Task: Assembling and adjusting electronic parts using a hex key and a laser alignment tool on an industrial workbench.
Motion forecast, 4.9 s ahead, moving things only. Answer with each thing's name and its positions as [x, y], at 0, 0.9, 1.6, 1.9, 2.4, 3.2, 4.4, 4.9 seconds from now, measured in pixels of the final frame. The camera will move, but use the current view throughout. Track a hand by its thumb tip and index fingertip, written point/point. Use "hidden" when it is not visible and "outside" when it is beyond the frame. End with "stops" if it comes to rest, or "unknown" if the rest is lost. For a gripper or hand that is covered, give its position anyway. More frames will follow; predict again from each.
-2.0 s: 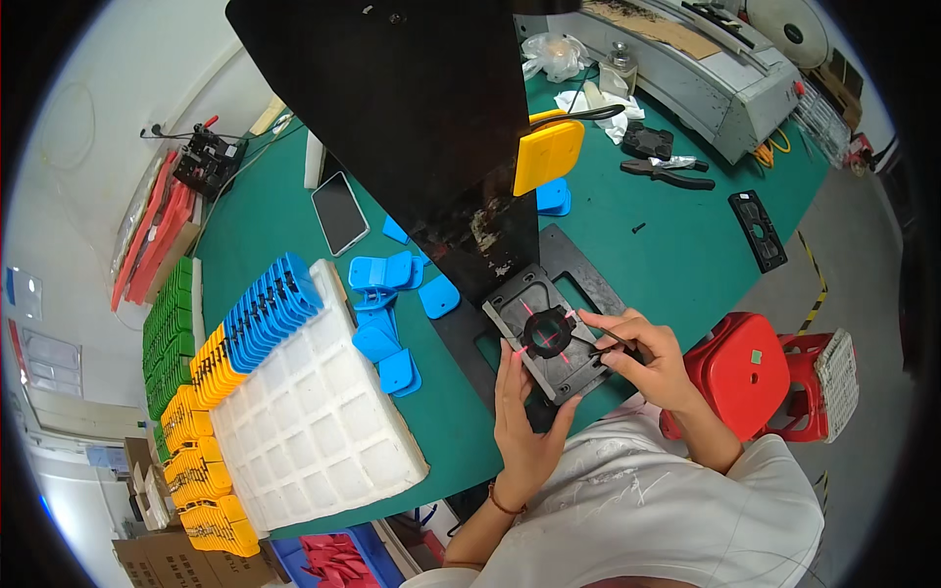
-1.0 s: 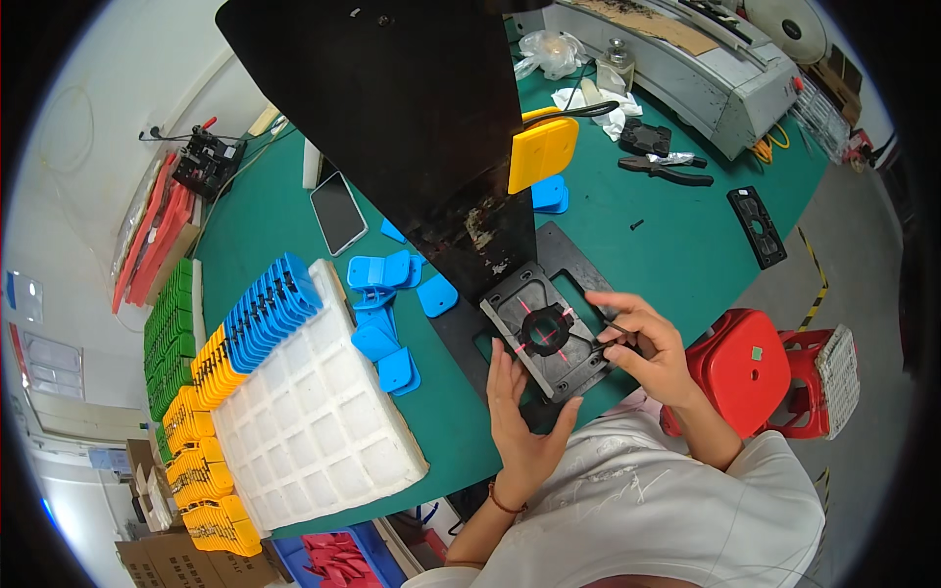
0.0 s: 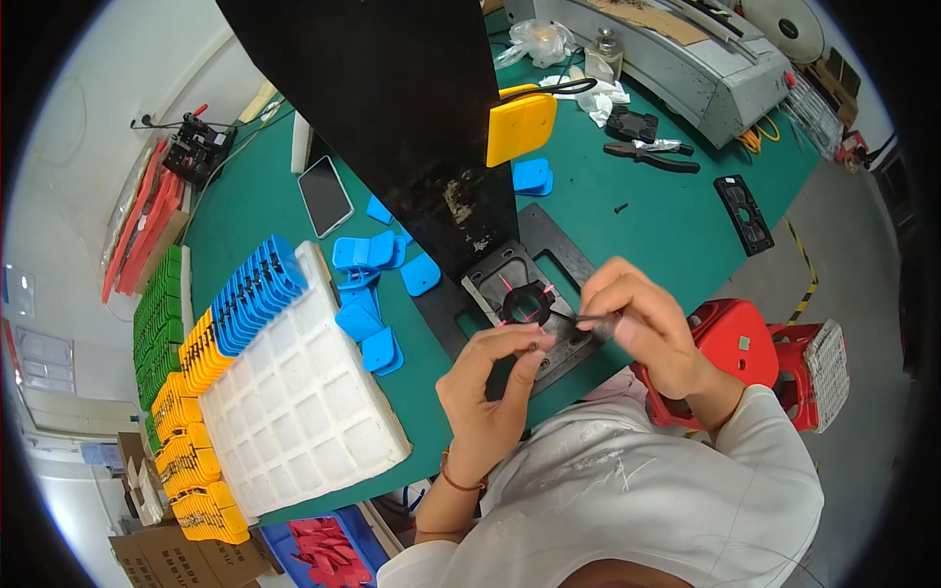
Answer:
black L-shaped hex key: [579, 319] [636, 308] [630, 309] [624, 308] [610, 307] hidden hidden hidden
small black screw: [548, 337] [579, 334] [583, 331] [585, 333] [581, 336] hidden hidden hidden
left hand: [537, 355]/[534, 344] [562, 344]/[566, 331] [568, 345]/[570, 334] [569, 347]/[571, 336] [568, 352]/[572, 336] [600, 373]/[594, 348] [643, 407]/[667, 381] [683, 290]/[705, 259]
right hand: [614, 332]/[591, 322] [618, 323]/[626, 293] [614, 325]/[613, 300] [611, 326]/[606, 300] [601, 326]/[594, 304] [724, 326]/[721, 318] [652, 337]/[654, 334] [614, 301]/[610, 307]

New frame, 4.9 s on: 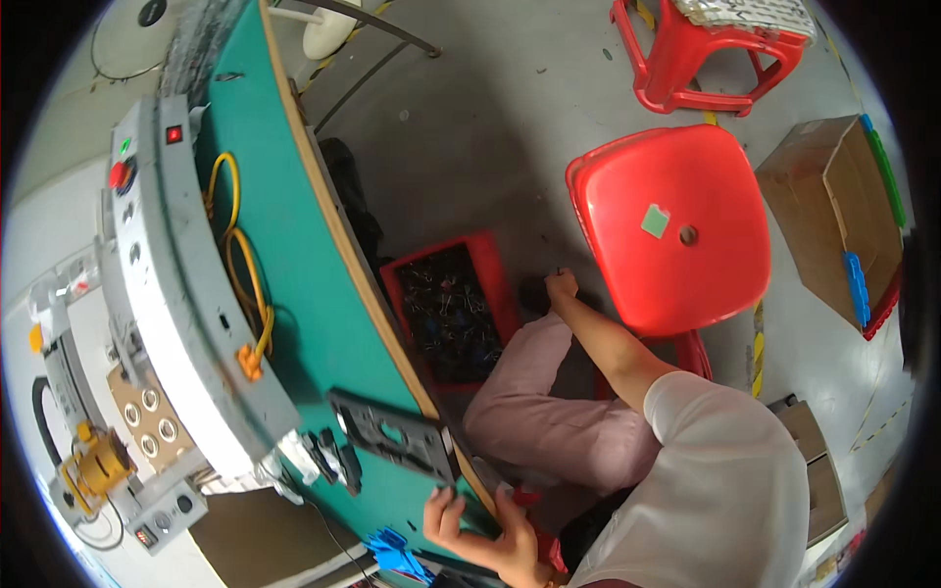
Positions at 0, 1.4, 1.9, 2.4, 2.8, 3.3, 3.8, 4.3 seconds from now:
black L-shaped hex key: hidden [540, 250] [532, 264] [549, 295] [577, 347] [651, 524] outside outside
left hand: [503, 492]/[461, 499] [476, 445]/[431, 435] [476, 451]/[436, 442] [478, 471]/[437, 466] [494, 475]/[454, 468] [589, 583]/outside outside outside
right hand: [549, 273]/[555, 274] [535, 255]/[536, 245] [533, 266]/[537, 261] [555, 293]/[559, 293] [527, 281]/[522, 275] [636, 529]/[573, 507] outside outside

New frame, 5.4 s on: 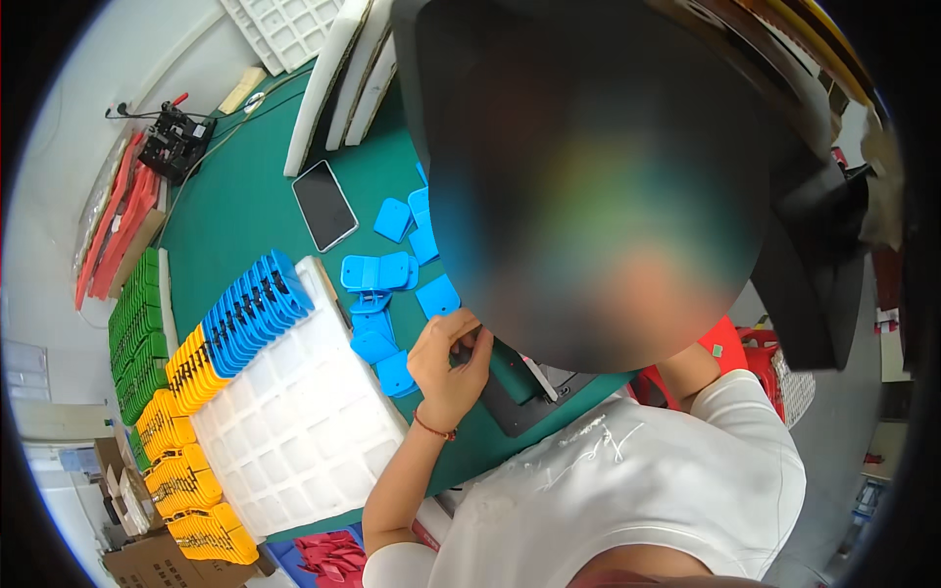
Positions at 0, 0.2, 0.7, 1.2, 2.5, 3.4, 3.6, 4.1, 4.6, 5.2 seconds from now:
black L-shaped hex key: [569, 305] [555, 292] [527, 304] [523, 309] [529, 299] [526, 300] [526, 301] [538, 295] [537, 293] [521, 302]
left hand: [491, 324]/[482, 314] [499, 320]/[485, 313] [511, 318]/[495, 310] [511, 320]/[499, 311] [488, 336]/[482, 330] [491, 335]/[487, 329] [494, 334]/[490, 327] [489, 327]/[484, 325] [508, 319]/[495, 316] [508, 318]/[503, 313]
right hand: [600, 282]/[614, 285] [569, 289]/[589, 293] [533, 319]/[544, 310] [533, 321]/[537, 319] [536, 314]/[550, 303] unknown

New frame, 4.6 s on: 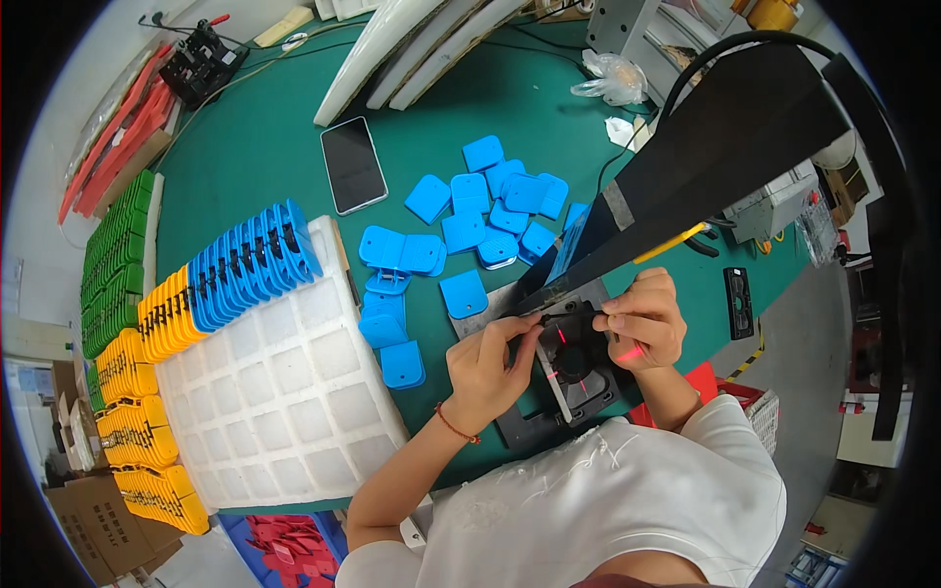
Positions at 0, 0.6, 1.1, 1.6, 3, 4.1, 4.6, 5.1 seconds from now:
black L-shaped hex key: [582, 315] [566, 321] [572, 316] [569, 322] hidden hidden [553, 315] [557, 313]
left hand: [532, 331]/[524, 326] [532, 330]/[532, 325] [533, 329]/[533, 323] [514, 331]/[505, 331] [539, 327]/[539, 323] [542, 318]/[533, 312] [539, 318]/[542, 306] [556, 336]/[550, 322]
right hand: [582, 321]/[611, 321] [572, 337]/[587, 331] [572, 331]/[601, 329] [567, 339]/[588, 338] [574, 342]/[559, 330] [578, 327]/[585, 302] [596, 327]/[577, 303] [567, 324]/[573, 307]

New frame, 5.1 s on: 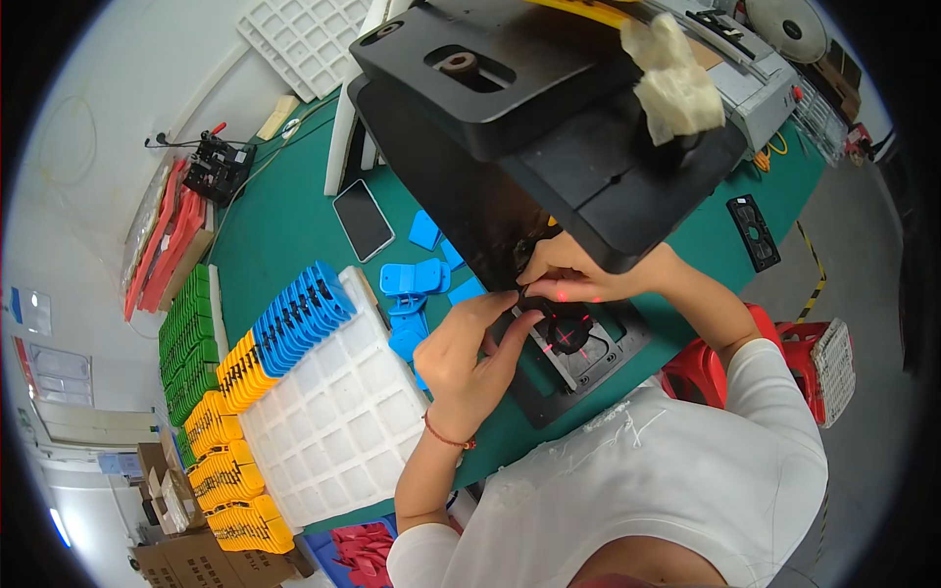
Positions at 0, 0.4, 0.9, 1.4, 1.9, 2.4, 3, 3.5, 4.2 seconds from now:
left hand: [526, 312]/[511, 300] [479, 312]/[510, 292] [503, 313]/[501, 298] [512, 305]/[510, 293] [506, 311]/[525, 297] [485, 317]/[512, 298] [500, 306]/[517, 295] [485, 310]/[522, 297] [498, 310]/[512, 303]
right hand: [538, 300]/[539, 284] [556, 286]/[549, 273] [660, 235]/[652, 231] [653, 245]/[643, 241] [593, 283]/[584, 269] [637, 260]/[629, 250] [642, 257]/[633, 247] [644, 255]/[638, 245] [635, 258]/[629, 248]

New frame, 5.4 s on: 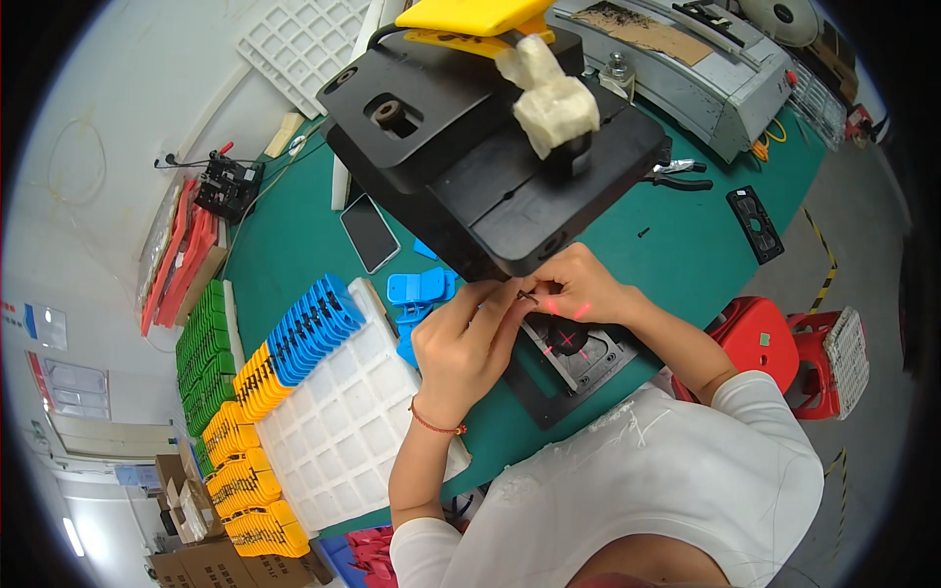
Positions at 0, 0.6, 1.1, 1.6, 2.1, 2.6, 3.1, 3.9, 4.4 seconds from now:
black L-shaped hex key: [526, 295] [516, 295] [507, 295] hidden hidden hidden hidden hidden [506, 291]
left hand: [515, 304]/[513, 282] [496, 309]/[510, 294] [499, 303]/[498, 286] [497, 314]/[516, 293] [509, 308]/[506, 288] [506, 305]/[518, 290] [504, 319]/[518, 297] [498, 318]/[517, 299] [507, 304]/[494, 285]

